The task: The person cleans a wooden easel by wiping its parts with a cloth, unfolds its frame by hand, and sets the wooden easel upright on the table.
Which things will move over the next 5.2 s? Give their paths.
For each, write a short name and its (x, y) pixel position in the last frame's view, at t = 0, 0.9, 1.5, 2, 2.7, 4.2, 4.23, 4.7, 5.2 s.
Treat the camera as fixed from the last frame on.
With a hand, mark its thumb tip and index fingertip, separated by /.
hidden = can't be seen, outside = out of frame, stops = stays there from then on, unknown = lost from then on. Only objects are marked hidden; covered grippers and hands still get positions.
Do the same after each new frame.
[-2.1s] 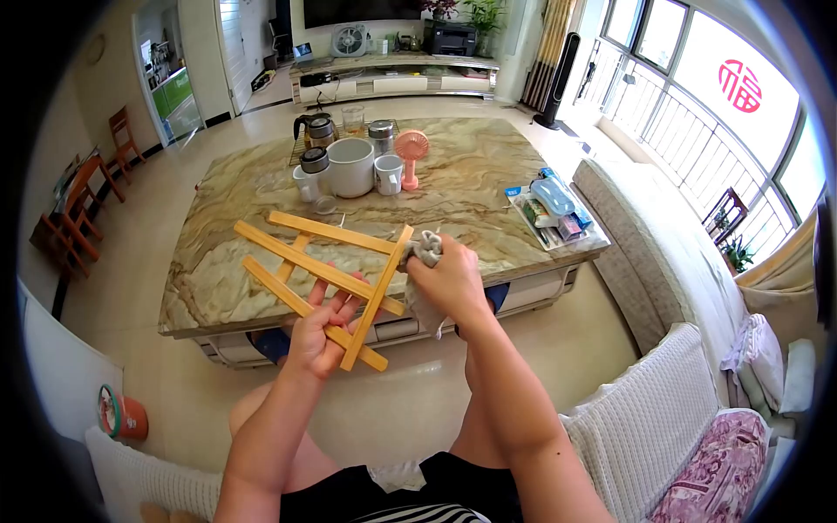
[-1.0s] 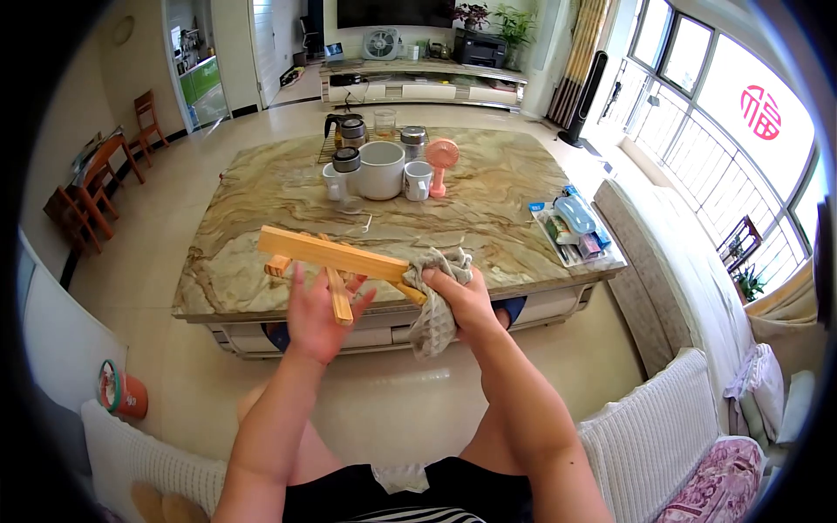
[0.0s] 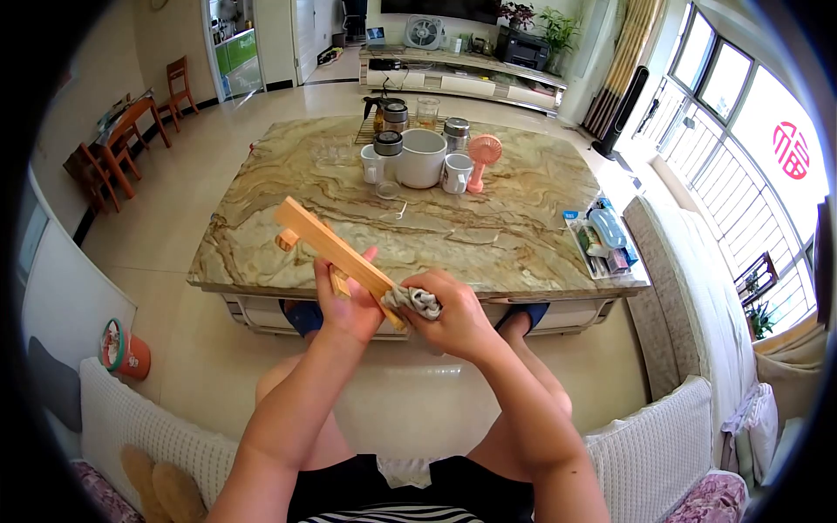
small wooden easel: (339, 259) (363, 263) (391, 265) (403, 278) (364, 223) (367, 218) (366, 218) (373, 220) (391, 229)
grey cleaning cloth: (416, 306) (433, 327) (427, 325) (465, 279) (500, 282) (423, 336) (423, 336) (415, 322) (449, 311)
left hand: (318, 253)/(367, 247) (334, 256)/(385, 260) (383, 264)/(401, 265) (404, 280)/(408, 288) (380, 258)/(368, 262) (375, 261)/(351, 265) (374, 261)/(351, 265) (377, 265)/(356, 264) (395, 277)/(371, 271)
right hand: (404, 308)/(406, 284) (430, 335)/(424, 312) (427, 334)/(426, 310) (446, 286)/(457, 257) (490, 273)/(496, 255) (435, 331)/(425, 317) (436, 330)/(426, 315) (424, 325)/(418, 308) (434, 310)/(434, 283)

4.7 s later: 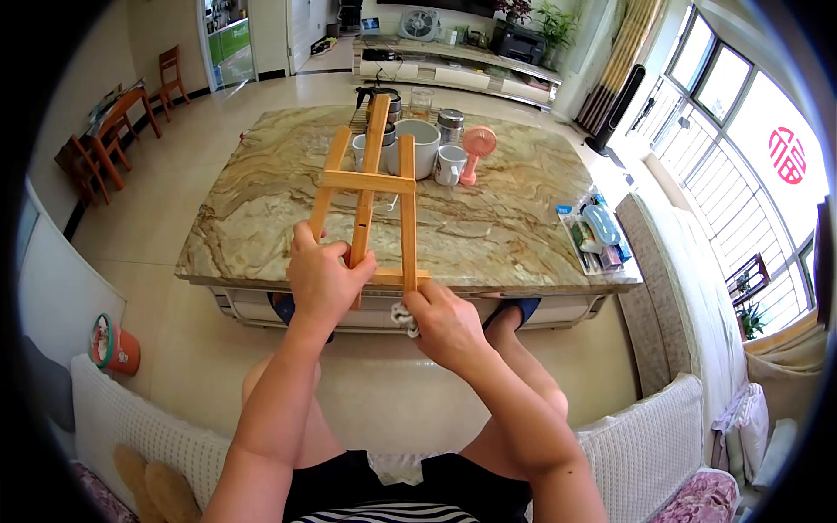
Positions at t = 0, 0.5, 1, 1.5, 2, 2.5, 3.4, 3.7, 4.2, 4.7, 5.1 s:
small wooden easel: (365, 212) (383, 222) (409, 224) (404, 215) (409, 208) (411, 209) (385, 202) (370, 200) (380, 203) (385, 209) (412, 222)
grey cleaning cloth: (407, 318) (443, 307) (478, 294) (481, 274) (461, 282) (469, 268) (443, 285) (428, 286) (440, 301) (436, 305) (470, 305)
left hand: (368, 259)/(346, 257) (387, 270)/(361, 264) (376, 256)/(362, 211) (399, 290)/(403, 277) (403, 294)/(407, 276) (407, 301)/(405, 279) (419, 298)/(407, 266) (409, 293)/(403, 262) (401, 285)/(401, 259) (407, 293)/(403, 272) (414, 300)/(420, 287)
right hand: (416, 321)/(410, 303) (427, 306)/(427, 278) (463, 287)/(462, 268) (467, 276)/(472, 251) (461, 288)/(450, 264) (468, 271)/(470, 253) (445, 291)/(445, 265) (418, 299)/(426, 267) (427, 313)/(425, 286) (423, 312)/(427, 288) (460, 312)/(453, 287)

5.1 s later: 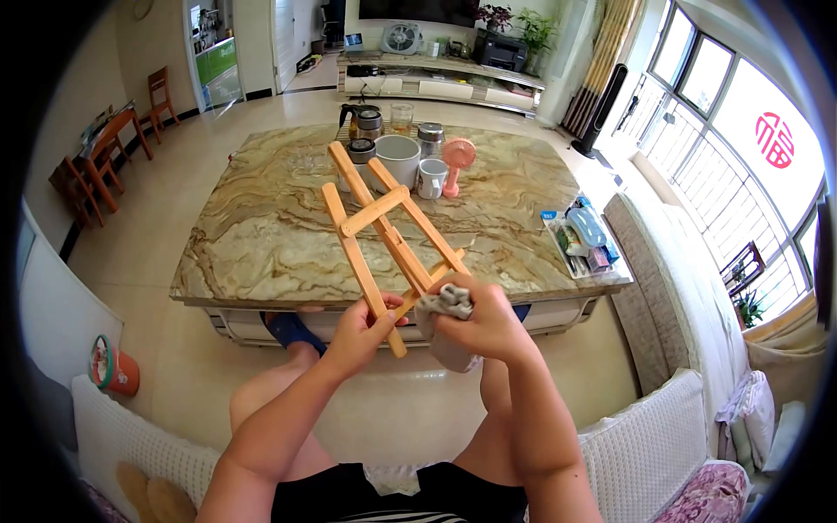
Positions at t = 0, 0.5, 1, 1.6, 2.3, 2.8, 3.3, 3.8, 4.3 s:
small wooden easel: (390, 238) (401, 241) (434, 275) (446, 281) (443, 281) (435, 312) (437, 301) (424, 310) (436, 311)
grey cleaning cloth: (447, 316) (435, 307) (468, 275) (482, 265) (490, 275) (430, 304) (475, 277) (438, 282) (490, 268)
left hand: (395, 313)/(401, 301) (392, 321)/(396, 312) (402, 348)/(398, 337) (413, 358)/(409, 347) (408, 362)/(404, 349) (404, 364)/(397, 354) (399, 361)/(394, 351) (401, 359)/(388, 355) (393, 363)/(379, 358)
right hand: (438, 324)/(430, 299) (425, 315)/(430, 297) (465, 257)/(477, 242) (480, 267)/(489, 243) (487, 272)/(490, 256) (432, 304)/(422, 285) (476, 274)/(483, 248) (427, 287)/(438, 265) (483, 260)/(492, 244)

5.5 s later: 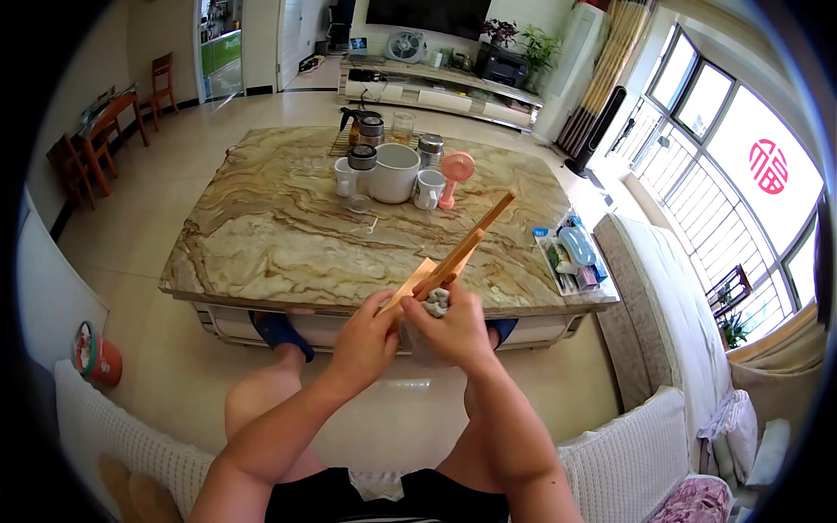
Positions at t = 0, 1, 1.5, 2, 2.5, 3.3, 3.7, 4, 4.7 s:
small wooden easel: (438, 272) (446, 288) (432, 316) (437, 283) (427, 311) (429, 295) (423, 318) (422, 309) (427, 323)
grey cleaning cloth: (433, 307) (504, 330) (476, 269) (419, 304) (434, 290) (392, 335) (492, 273) (470, 277) (500, 270)
left hand: (394, 330)/(400, 298) (375, 311)/(389, 293) (393, 334)/(393, 310) (387, 327)/(384, 300) (396, 342)/(391, 310) (387, 338)/(379, 307) (388, 335)/(386, 309) (375, 327)/(379, 305) (371, 335)/(380, 310)
right hand: (406, 301)/(423, 292) (489, 299)/(480, 292) (481, 266)/(503, 244) (407, 329)/(417, 291) (425, 308)/(434, 276) (385, 347)/(376, 320) (482, 280)/(489, 253) (462, 286)/(473, 261) (494, 273)/(507, 253)

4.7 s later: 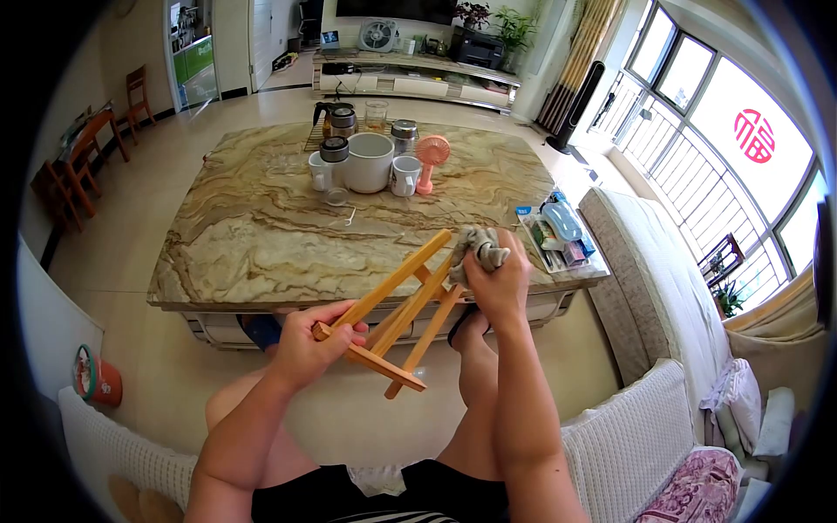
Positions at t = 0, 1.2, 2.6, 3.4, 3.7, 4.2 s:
small wooden easel: (405, 311) (374, 255) (395, 256) (348, 247) (340, 234) (335, 228)
grey cleaning cloth: (477, 251) (412, 309) (388, 310) (391, 280) (375, 291) (377, 291)
left hand: (349, 328)/(357, 302) (309, 296)/(318, 269) (355, 316)/(350, 277) (306, 271)/(313, 259) (319, 281)/(327, 273) (323, 286)/(328, 279)
right hand: (472, 255)/(484, 234) (411, 326)/(405, 296) (392, 330)/(383, 302) (387, 295)/(394, 252) (386, 302)/(380, 265) (373, 307)/(373, 274)

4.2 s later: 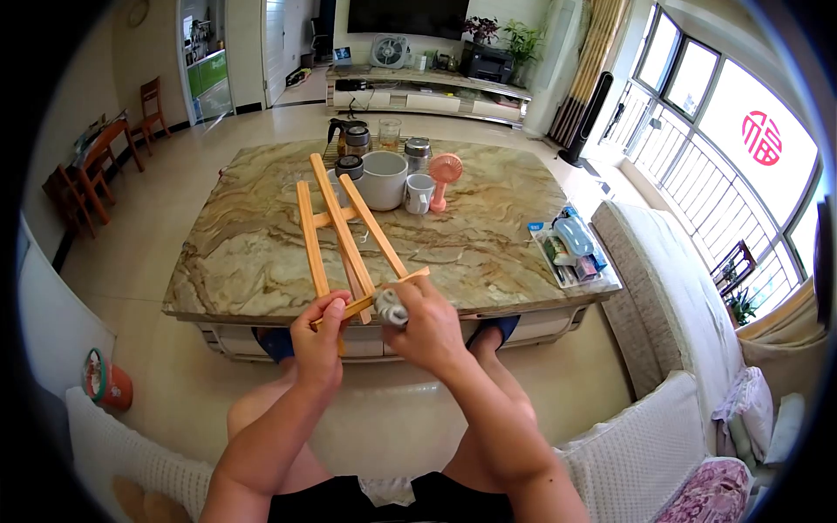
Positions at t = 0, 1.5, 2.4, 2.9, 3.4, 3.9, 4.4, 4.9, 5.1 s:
small wooden easel: (351, 246) (400, 323) (393, 312) (390, 333) (389, 317) (390, 322) (390, 330) (392, 319) (389, 309)
grey cleaning cloth: (391, 307) (431, 321) (434, 288) (419, 305) (395, 337) (396, 338) (412, 315) (439, 293) (457, 286)
left hand: (338, 302)/(344, 295) (382, 334)/(379, 310) (384, 344)/(387, 311) (386, 343)/(378, 311) (377, 336)/(369, 310) (373, 327)/(369, 302) (383, 328)/(376, 304) (367, 317)/(361, 294) (351, 314)/(341, 289)
right hand: (387, 322)/(387, 291) (413, 328)/(414, 292) (420, 289)/(430, 270) (411, 312)/(412, 280) (379, 345)/(385, 305) (385, 345)/(381, 310) (401, 322)/(404, 291) (431, 300)/(437, 270) (449, 290)/(458, 264)

